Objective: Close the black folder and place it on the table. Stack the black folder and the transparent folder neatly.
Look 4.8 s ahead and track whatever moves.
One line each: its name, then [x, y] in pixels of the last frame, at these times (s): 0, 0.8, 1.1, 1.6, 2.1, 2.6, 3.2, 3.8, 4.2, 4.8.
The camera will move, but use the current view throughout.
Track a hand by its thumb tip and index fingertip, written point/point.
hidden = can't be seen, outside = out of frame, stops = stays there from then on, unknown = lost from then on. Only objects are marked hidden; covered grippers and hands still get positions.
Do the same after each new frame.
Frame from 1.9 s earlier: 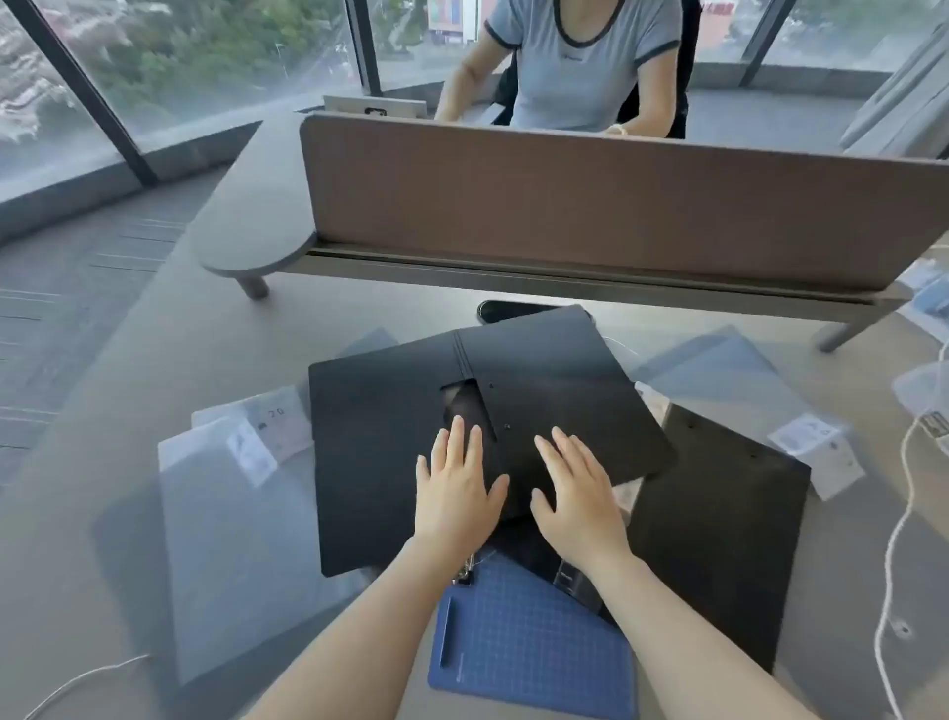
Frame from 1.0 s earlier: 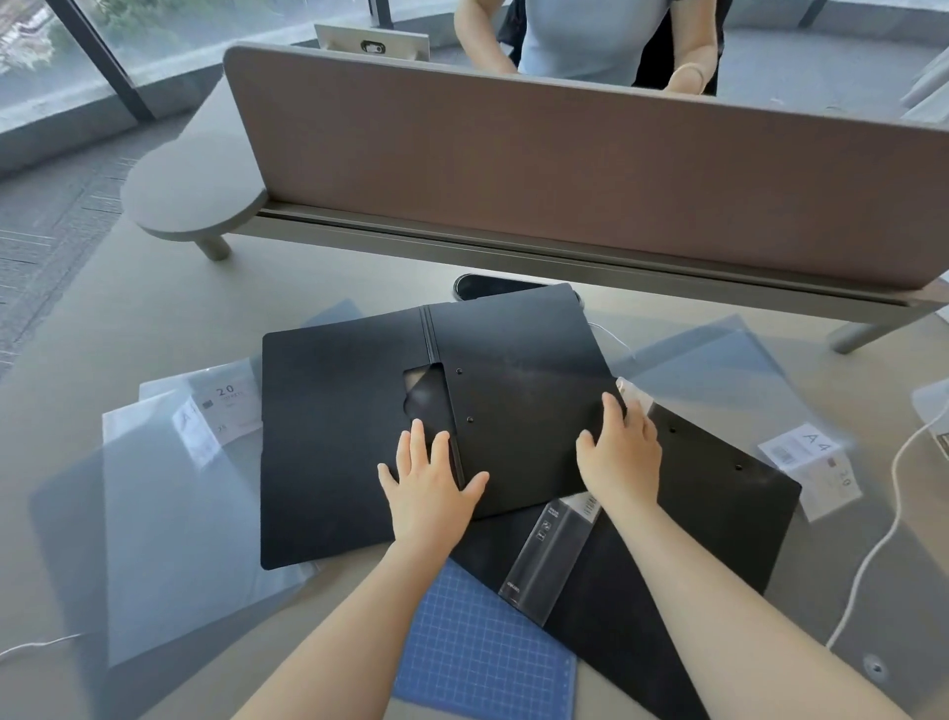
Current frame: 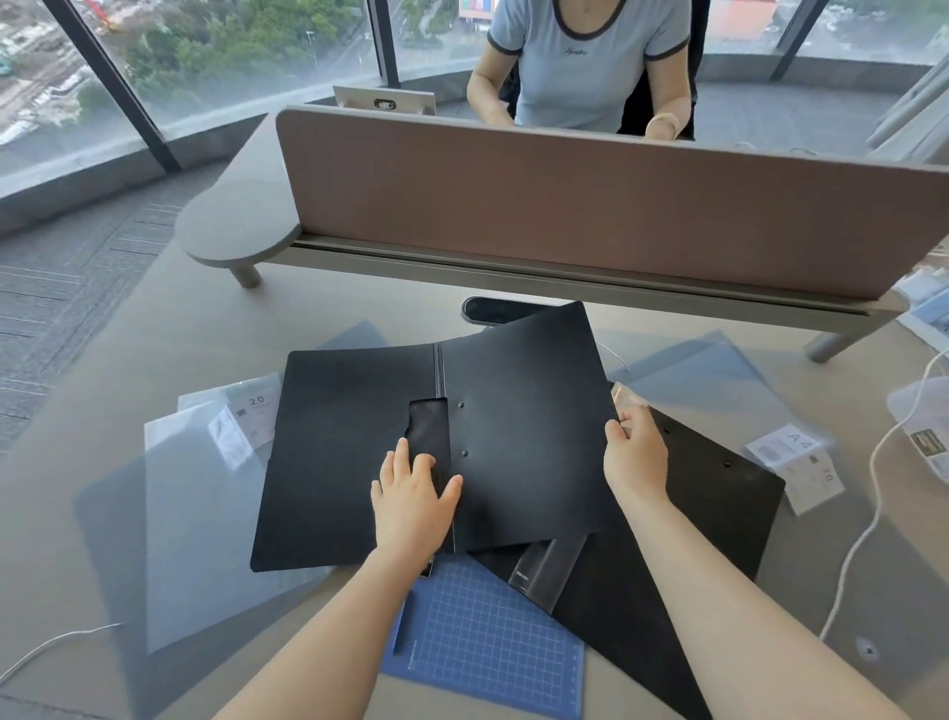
plain black folder: [445, 442] [416, 358] [367, 359] [382, 462] [397, 521] [394, 519] [381, 525] stops
black folder with clear spine: [630, 542] [630, 542] [630, 542] [630, 542] [630, 542] [630, 542] [630, 542] [614, 465] [619, 465] [661, 487]
left hand: [454, 473]/[432, 462] [297, 373]/[271, 339] [270, 396]/[275, 357] [314, 483]/[319, 459] [314, 533]/[320, 524] [327, 530]/[295, 498] [523, 483]/[513, 446] [587, 499]/[564, 434] [587, 498]/[560, 434] [625, 487]/[593, 414]
right hand: [617, 421]/[616, 412] [537, 367]/[524, 361] [486, 369]/[477, 361] [471, 449]/[470, 437] [470, 510]/[479, 489] [464, 510]/[479, 501] [604, 446]/[607, 422] [618, 408]/[634, 377] [631, 395]/[635, 384] [679, 372]/[690, 397]

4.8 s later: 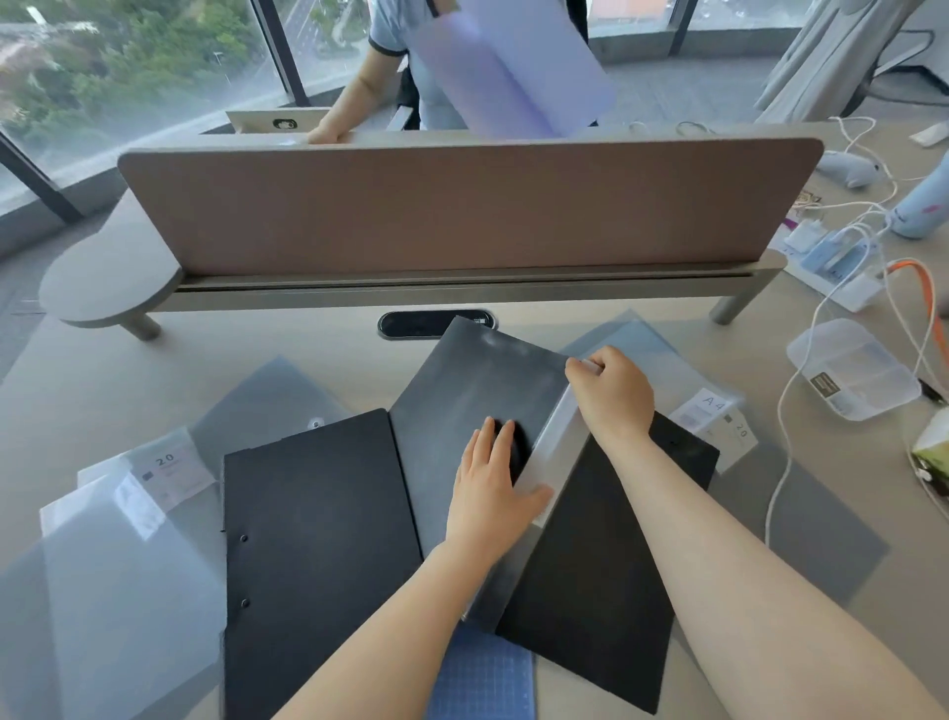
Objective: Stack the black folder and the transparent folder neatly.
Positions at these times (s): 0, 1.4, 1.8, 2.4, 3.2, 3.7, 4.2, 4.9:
plain black folder: [319, 557] [319, 557] [319, 557] [334, 557] [355, 558] [439, 555] [458, 580] hidden
black folder with clear spine: [546, 490] [284, 534] [253, 562] [278, 592] [305, 569] [409, 568] [441, 588] [441, 586]
left hand: [545, 484]/[507, 416] [314, 378]/[315, 391] [228, 436]/[241, 443] [235, 531]/[241, 512] [240, 528]/[225, 505] [340, 501]/[328, 476] [367, 537]/[358, 496] [356, 515]/[341, 483]
right hand: [578, 362]/[591, 385] [483, 370]/[522, 327] [424, 461]/[426, 448] [402, 528]/[403, 521] [409, 521]/[411, 509] [508, 526]/[508, 539] [530, 557]/[537, 576] [515, 549]/[541, 558]

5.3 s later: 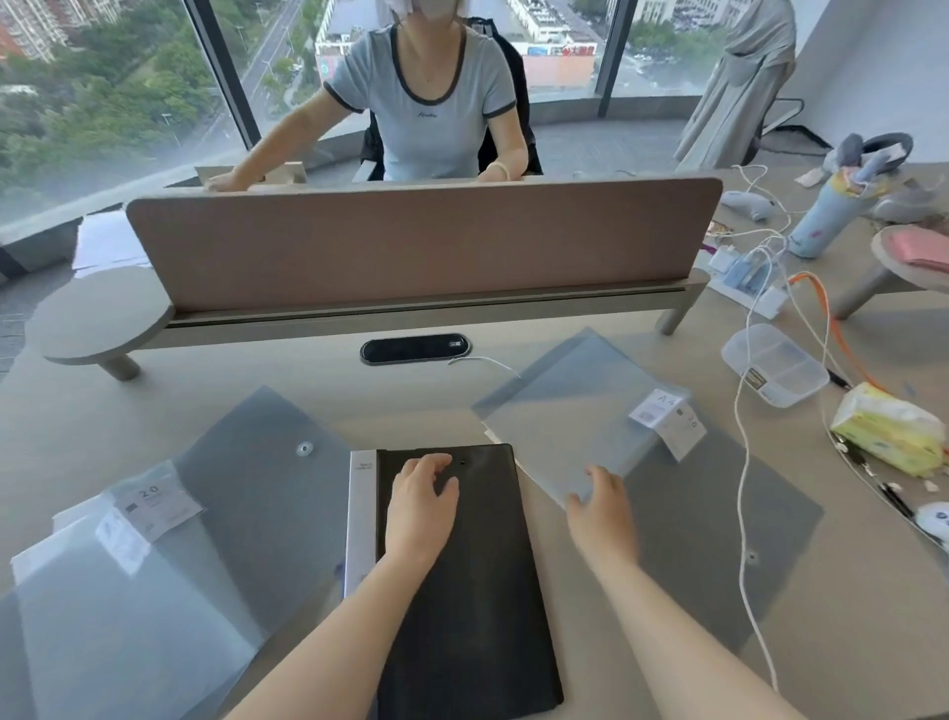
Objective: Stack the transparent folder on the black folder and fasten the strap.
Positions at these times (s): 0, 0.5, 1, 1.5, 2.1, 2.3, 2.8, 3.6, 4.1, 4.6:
transparent folder with strap: [645, 472] [645, 472] [644, 464] [650, 456] [672, 413] [687, 411] [601, 338] [456, 517] [443, 570] [444, 574]
left hand: [450, 477]/[447, 455] [598, 457]/[586, 438] [637, 466]/[613, 424] [643, 460]/[616, 418] [668, 405]/[655, 368] [662, 379]/[660, 380] [566, 323]/[560, 326] [395, 478]/[388, 481] [389, 521]/[376, 529] [385, 536]/[362, 504]
right hand: [576, 494]/[587, 470] [670, 437]/[676, 414] [695, 402]/[700, 385] [700, 376]/[697, 377] [717, 314]/[725, 304] [726, 274]/[732, 267] [654, 305]/[681, 262] [534, 489]/[533, 476] [521, 542]/[526, 527] [517, 538]/[527, 527]

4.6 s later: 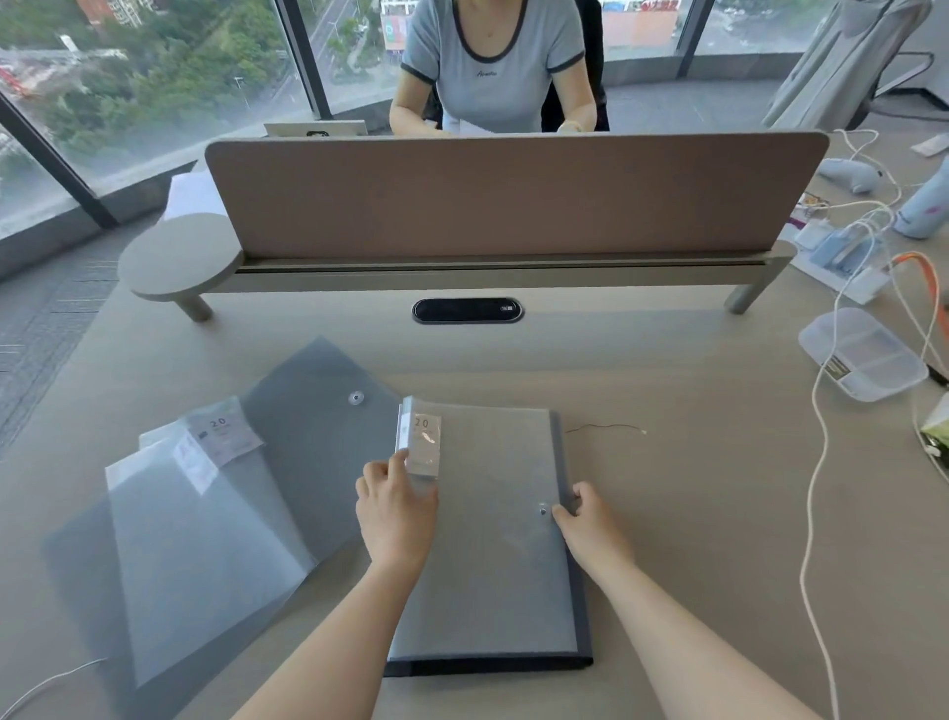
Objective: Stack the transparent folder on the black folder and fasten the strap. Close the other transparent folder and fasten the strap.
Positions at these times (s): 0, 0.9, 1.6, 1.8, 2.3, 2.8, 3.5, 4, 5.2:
black folder with clear spine: [486, 664] [486, 664] [486, 664] [486, 664] [486, 664] [486, 664] [507, 664] [586, 645] [463, 623]
transparent folder with strap: [480, 530] [483, 525] [479, 523] [478, 524] [478, 522] [482, 524] [495, 527] [561, 517] [567, 491]
blue grid clipboard: [382, 590] [382, 590] [382, 590] [382, 590] [382, 590] hidden hidden [473, 616] [479, 586]
left hand: [426, 487]/[406, 455] [522, 550]/[511, 477] [520, 549]/[508, 480] [518, 551]/[506, 478] [517, 550]/[507, 478] [457, 521]/[417, 465] [449, 505]/[416, 513] [509, 501]/[490, 503] [303, 507]/[256, 486]
right hand: [555, 505]/[566, 496] [585, 508]/[579, 518] [530, 525]/[533, 542] [557, 533]/[567, 550] [551, 485]/[557, 502] [575, 480]/[575, 475] [596, 496]/[589, 507] [652, 486]/[646, 497] [400, 444]/[408, 413]

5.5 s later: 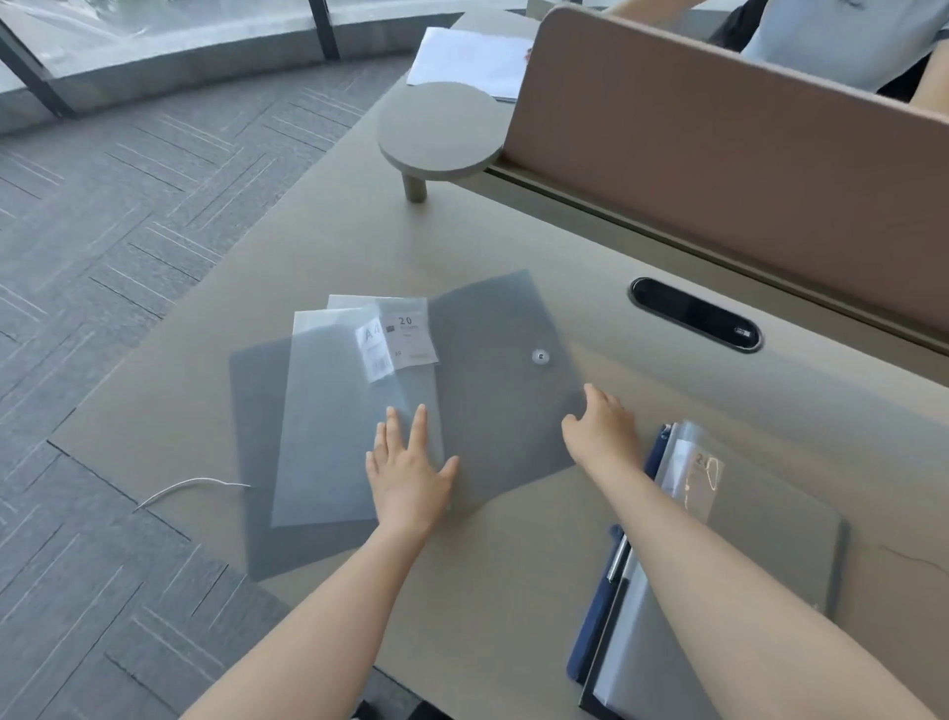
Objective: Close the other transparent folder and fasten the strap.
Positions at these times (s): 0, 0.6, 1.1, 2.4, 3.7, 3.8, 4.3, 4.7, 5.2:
transparent folder with strap: [408, 416] [406, 408] [410, 403] [455, 306] [456, 448] [457, 452] [454, 453] [451, 451] [448, 447]
left hand: [451, 455]/[416, 404] [447, 452]/[412, 405] [431, 433]/[382, 397] [365, 372]/[413, 362] [399, 490]/[399, 461] [397, 493]/[396, 464] [405, 487]/[368, 462] [434, 486]/[410, 427] [473, 488]/[464, 429]
right hand: [581, 418]/[590, 389] [581, 405]/[587, 403] [597, 378]/[573, 363] [590, 307]/[578, 276] [545, 460]/[529, 435] [549, 459]/[531, 435] [562, 446]/[557, 442] [566, 436]/[553, 445] [522, 407]/[505, 412]

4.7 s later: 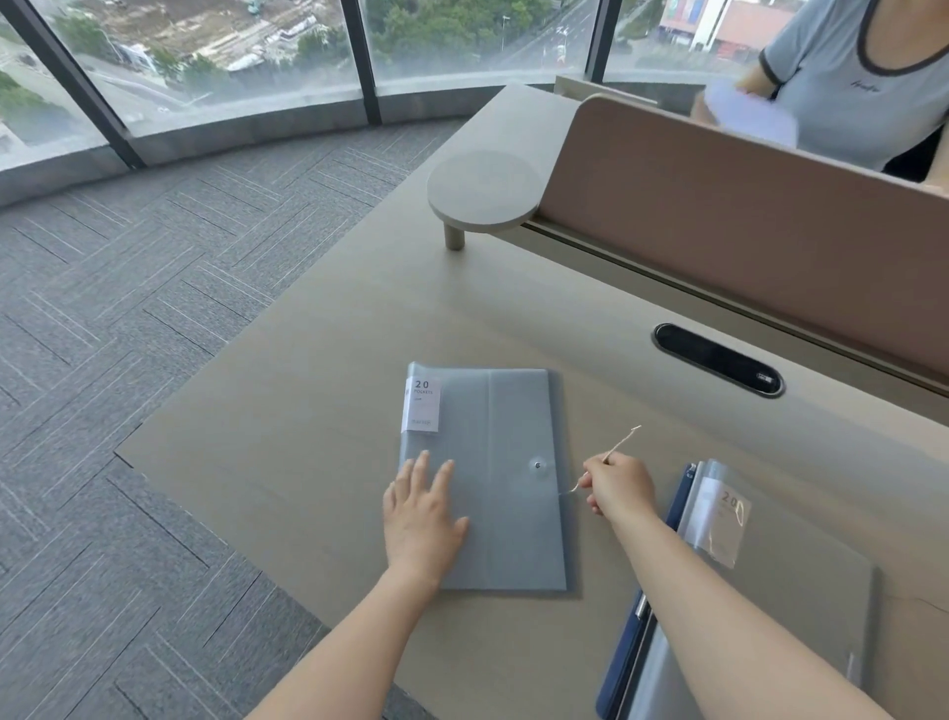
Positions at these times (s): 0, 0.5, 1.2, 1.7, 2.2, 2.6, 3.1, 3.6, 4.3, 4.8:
transparent folder with strap: [486, 478] [483, 475] [481, 475] [482, 475] [484, 475] [482, 475] [484, 475] [486, 485] [527, 475] [712, 558]
left hand: [467, 512]/[446, 454] [504, 517]/[496, 460] [503, 517]/[494, 458] [504, 517]/[496, 459] [504, 519]/[497, 460] [500, 511]/[490, 457] [454, 484]/[411, 432] [432, 463]/[420, 461] [462, 431]/[456, 426] [633, 484]/[628, 478]
right hand: [595, 470]/[582, 477] [553, 440]/[536, 444] [534, 478]/[523, 471] [585, 482]/[571, 468] [558, 440]/[543, 427] [552, 432]/[549, 431] [585, 462]/[577, 450] [575, 486]/[572, 490] [626, 470]/[633, 481] [822, 581]/[826, 600]

